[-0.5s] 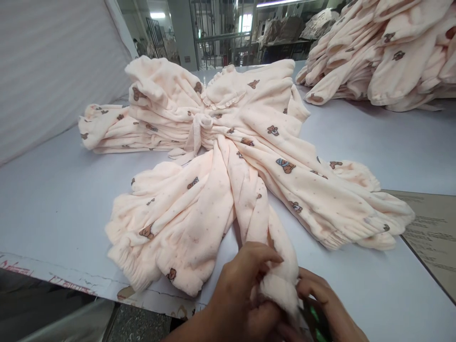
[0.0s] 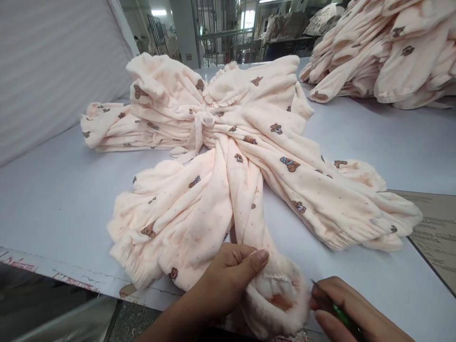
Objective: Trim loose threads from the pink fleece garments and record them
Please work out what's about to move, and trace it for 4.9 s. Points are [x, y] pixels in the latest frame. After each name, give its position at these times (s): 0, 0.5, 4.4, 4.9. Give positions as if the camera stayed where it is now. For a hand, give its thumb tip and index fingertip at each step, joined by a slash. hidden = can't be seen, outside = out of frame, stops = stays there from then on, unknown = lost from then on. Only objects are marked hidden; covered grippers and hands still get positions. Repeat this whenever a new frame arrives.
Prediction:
tied bundle of pink fleece garments: [227, 161] [223, 152] [226, 165] [221, 167]
left hand: [269, 252]/[278, 293] [228, 259]/[207, 278] [275, 293]/[290, 275] [283, 254]/[296, 302]

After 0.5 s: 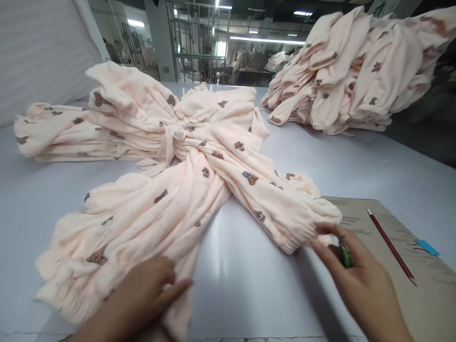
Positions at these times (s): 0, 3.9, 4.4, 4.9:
tied bundle of pink fleece garments: [189, 166] [191, 180] [186, 181] [186, 181]
left hand: [191, 277]/[168, 304] [232, 305]/[245, 283] [239, 264]/[250, 309] [225, 280]/[209, 318]

